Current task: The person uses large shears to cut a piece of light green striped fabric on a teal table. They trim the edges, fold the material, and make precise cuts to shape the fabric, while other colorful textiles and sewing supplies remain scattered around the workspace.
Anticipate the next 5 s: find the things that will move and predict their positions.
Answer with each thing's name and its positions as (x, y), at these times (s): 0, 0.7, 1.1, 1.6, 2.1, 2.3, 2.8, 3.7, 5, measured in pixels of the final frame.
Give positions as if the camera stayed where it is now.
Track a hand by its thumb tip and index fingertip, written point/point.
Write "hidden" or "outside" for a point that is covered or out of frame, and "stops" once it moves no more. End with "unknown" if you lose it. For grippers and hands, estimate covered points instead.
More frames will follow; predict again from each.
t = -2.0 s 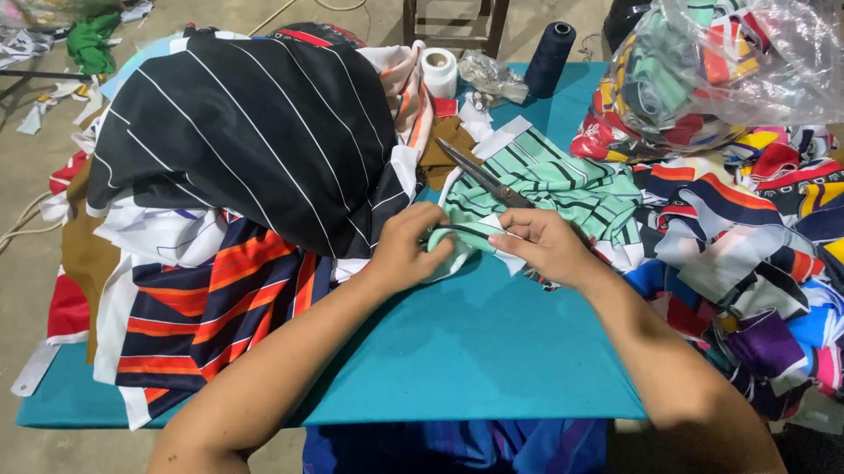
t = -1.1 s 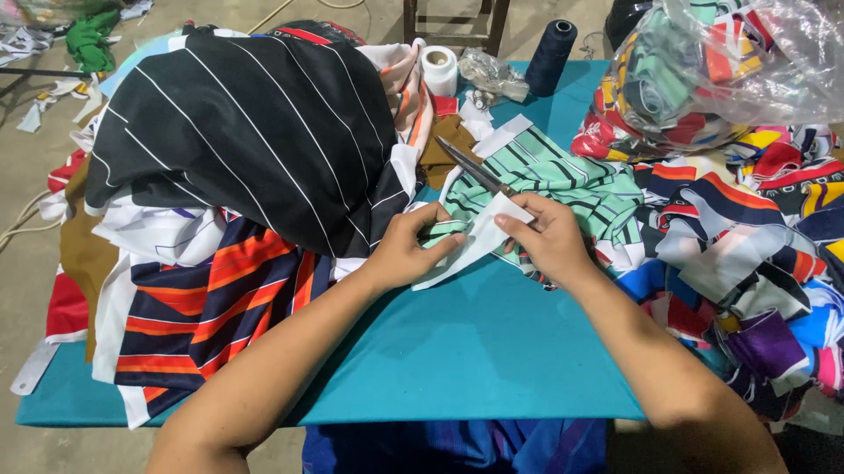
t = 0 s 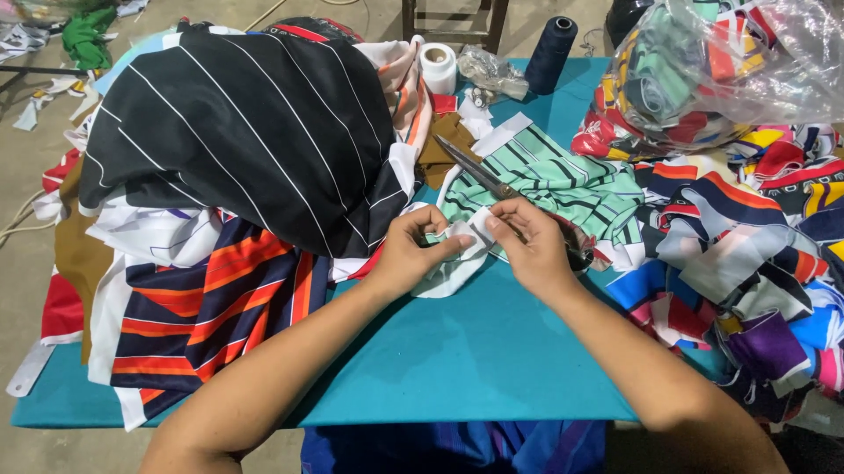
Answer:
small mint green striped fabric strip: (458, 250) (458, 262) (490, 229) (509, 229) (504, 219) (504, 219) (514, 210) (509, 215) (465, 257)
left hand: (467, 239)/(445, 239) (470, 238)/(445, 254) (456, 235)/(457, 232) (448, 262)/(445, 267) (439, 253)/(452, 240) (428, 270)/(458, 257) (445, 243)/(457, 242) (435, 249)/(452, 244) (432, 274)/(439, 267)
right hand: (488, 220)/(488, 216) (471, 253)/(466, 246) (549, 192)/(549, 182) (583, 176)/(581, 165) (589, 175)/(581, 170) (589, 174)/(575, 168) (583, 166)/(586, 149) (577, 171)/(580, 146) (491, 223)/(483, 213)

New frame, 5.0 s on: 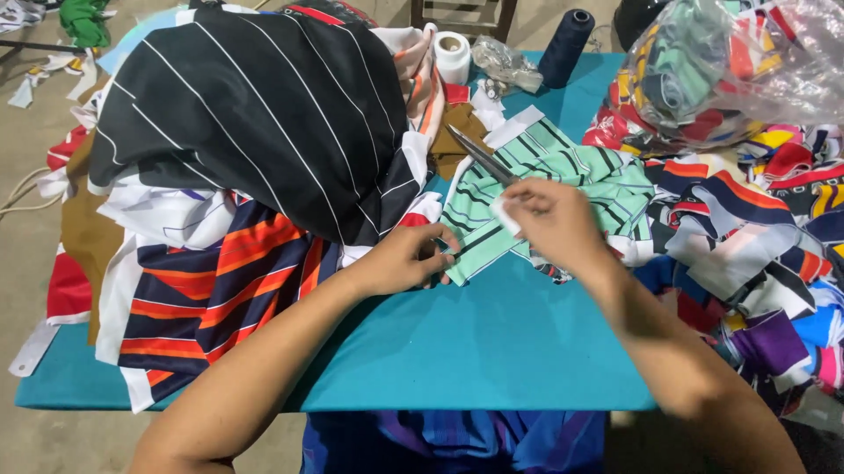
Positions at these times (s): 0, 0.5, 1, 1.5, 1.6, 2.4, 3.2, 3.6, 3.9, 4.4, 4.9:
small mint green striped fabric strip: (485, 245) (450, 259) (476, 246) (476, 251) (474, 249) (471, 237) stops
left hand: (452, 261)/(458, 254) (441, 254)/(459, 247) (459, 252)/(440, 266) (452, 260)/(444, 267) (450, 256)/(441, 266) (426, 238)/(441, 212) (425, 219)/(418, 202) (422, 216)/(422, 213) (434, 232)/(435, 228) stops
right hand: (513, 212)/(505, 202) (462, 280)/(454, 253) (563, 287)/(585, 227) (528, 200)/(494, 144) (508, 204)/(485, 166) (488, 231)/(480, 214) (487, 229)/(487, 226) (491, 231)/(482, 220) (496, 233)/(486, 224) stops

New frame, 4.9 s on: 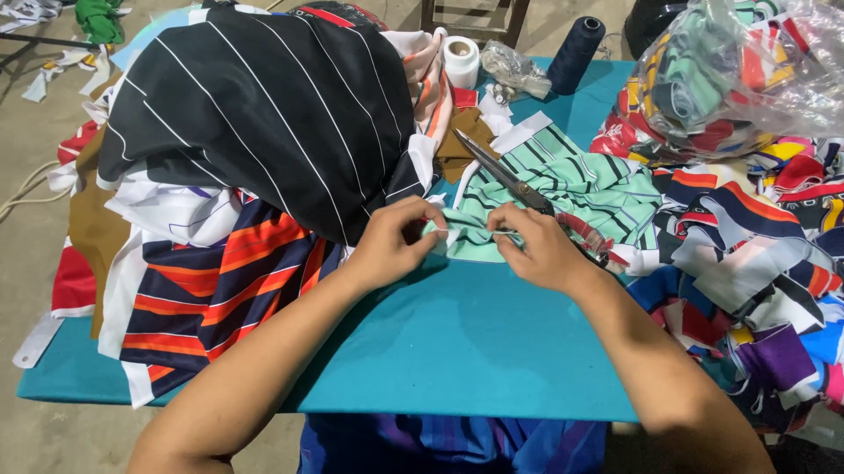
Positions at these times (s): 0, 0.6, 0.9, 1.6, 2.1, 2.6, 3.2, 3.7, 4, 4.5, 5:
small mint green striped fabric strip: (472, 237) (475, 240) (466, 233) (454, 227) (459, 222) (480, 220) (479, 239) (482, 237) (480, 238) (477, 238) (475, 243)
left hand: (442, 237)/(443, 231) (434, 240)/(445, 232) (431, 217)/(442, 217) (412, 209)/(422, 205) (417, 204)/(414, 171) (437, 225)/(438, 207) (447, 256)/(449, 233) (440, 275)/(452, 261) (444, 274)/(452, 268) (442, 270)/(440, 271) (450, 273)/(437, 278)
right hand: (499, 234)/(492, 234) (503, 231)/(487, 227) (493, 246)/(477, 227) (481, 253)/(486, 251) (492, 242)/(497, 219) (519, 208)/(514, 199) (508, 216)/(509, 206) (514, 215)/(509, 202) (513, 218)/(508, 209) (511, 213)/(506, 208) (510, 219)/(502, 211)

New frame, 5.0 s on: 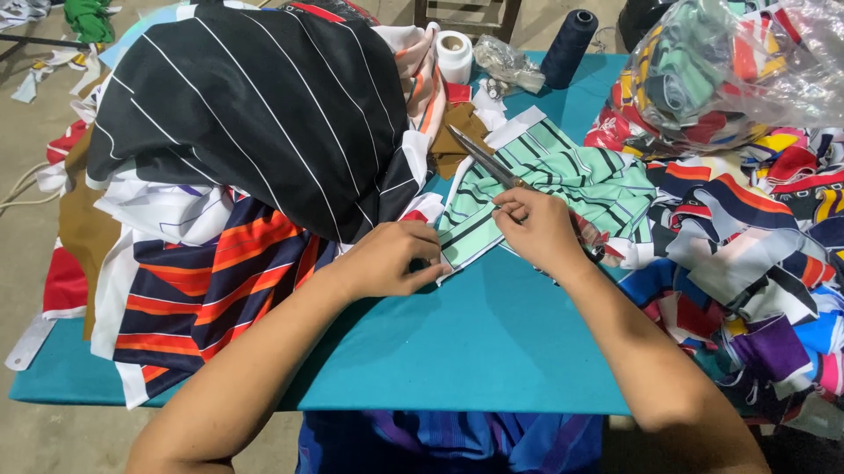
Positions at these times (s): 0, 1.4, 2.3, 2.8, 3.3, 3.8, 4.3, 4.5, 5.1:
small mint green striped fabric strip: (471, 238) (477, 250) (460, 271) (465, 274) (456, 259) (464, 258) (459, 256) stops
left hand: (446, 270)/(433, 274) (442, 279)/(444, 266) (437, 245)/(439, 237) (450, 279)/(452, 265) (452, 265)/(453, 256) (451, 266)/(454, 257) (450, 263)/(454, 248) (450, 266)/(453, 248) (449, 256)/(450, 245)
right hand: (506, 214)/(498, 207) (505, 218)/(499, 210) (459, 261)/(447, 248) (472, 249)/(476, 240) (470, 245)/(463, 249) (475, 252)/(467, 250) (464, 263)/(467, 252) (461, 260)/(467, 250) (464, 253)/(472, 252)

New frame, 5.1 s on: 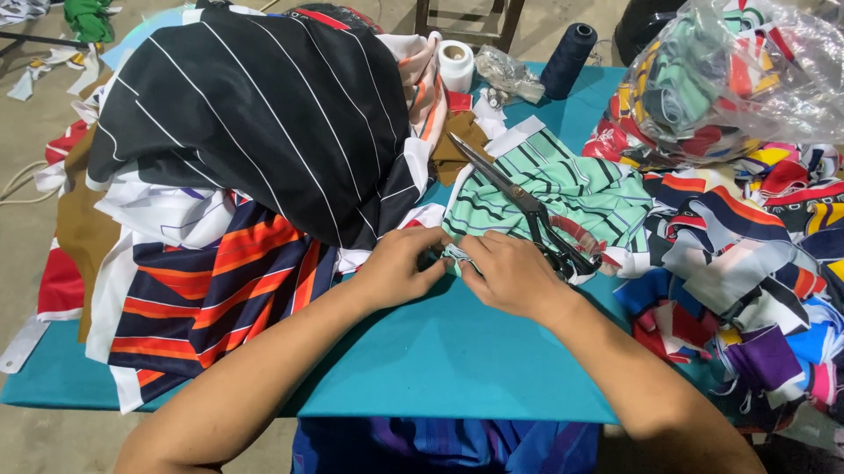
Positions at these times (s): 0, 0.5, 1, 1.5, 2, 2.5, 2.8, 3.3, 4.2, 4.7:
right hand: (464, 259)/(472, 258) (465, 259)/(474, 264) (462, 253)/(459, 249) (466, 247)/(459, 255) (467, 246)/(457, 254) (466, 255)/(453, 243) (465, 254)/(454, 240) (462, 257)/(454, 238) (473, 246)/(455, 241) (472, 245)/(452, 228)

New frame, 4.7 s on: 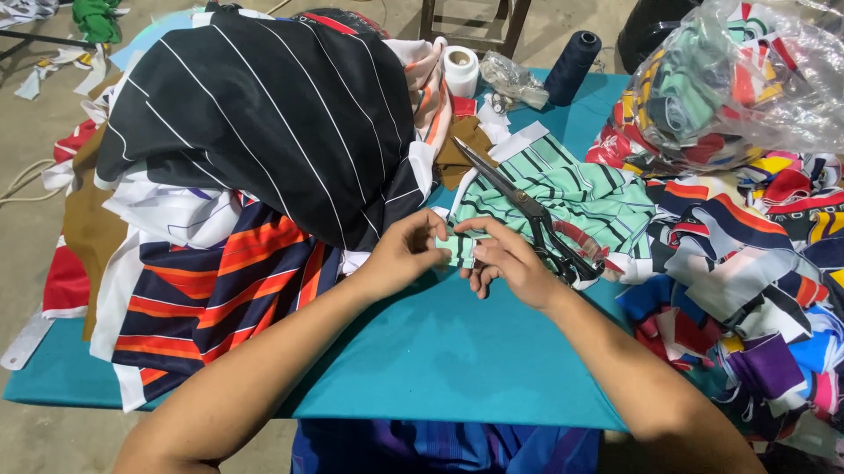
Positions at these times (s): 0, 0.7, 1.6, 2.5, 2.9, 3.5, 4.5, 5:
small mint green striped fabric strip: (456, 250) (460, 247) (470, 240) (454, 243) (460, 244) (456, 250) stops
left hand: (451, 256)/(451, 240) (453, 251)/(462, 243) (447, 239)/(447, 233) (457, 249)/(459, 242) stops
right hand: (476, 249)/(456, 232) (469, 251)/(465, 243) (491, 234)/(489, 230) (475, 252)/(466, 254) (494, 244)/(499, 225) (493, 246)/(469, 223) (506, 253)/(485, 211) (502, 260)/(473, 254)

